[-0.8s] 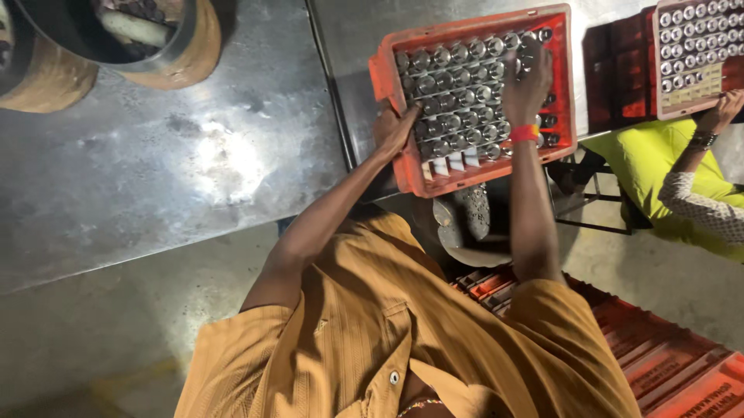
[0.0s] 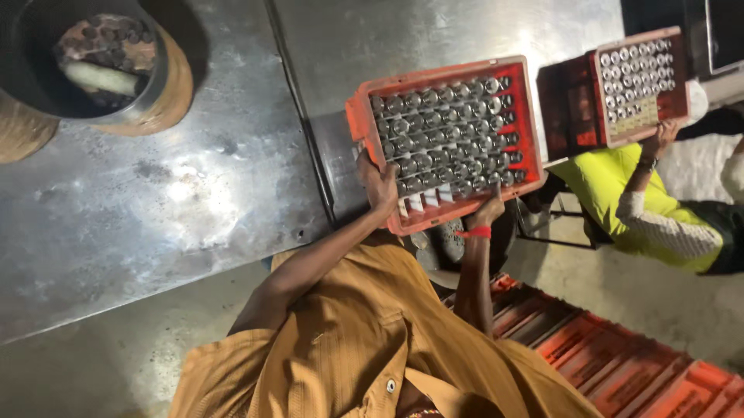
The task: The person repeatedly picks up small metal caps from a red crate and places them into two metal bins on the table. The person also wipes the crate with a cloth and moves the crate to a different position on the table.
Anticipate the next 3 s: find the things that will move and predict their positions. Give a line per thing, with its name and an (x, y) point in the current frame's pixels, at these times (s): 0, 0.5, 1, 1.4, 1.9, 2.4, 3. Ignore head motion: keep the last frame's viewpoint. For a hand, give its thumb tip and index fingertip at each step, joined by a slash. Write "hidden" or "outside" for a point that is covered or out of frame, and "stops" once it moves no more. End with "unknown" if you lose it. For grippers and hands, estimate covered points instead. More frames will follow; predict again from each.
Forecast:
red crate of metal caps: (448, 142) (459, 138) (459, 138) (465, 136) (484, 136) (532, 117) (548, 108)
left hand: (394, 159)/(363, 136) (324, 167)/(317, 149) outside outside (35, 286)/(17, 291) (61, 276)/(44, 279) (88, 264)/(70, 268)
right hand: (504, 169)/(492, 169) (479, 153)/(506, 152) (386, 119)/(399, 123) (395, 120)/(408, 132) (415, 123)/(423, 131) (460, 88)/(474, 107) (400, 145)/(407, 132)

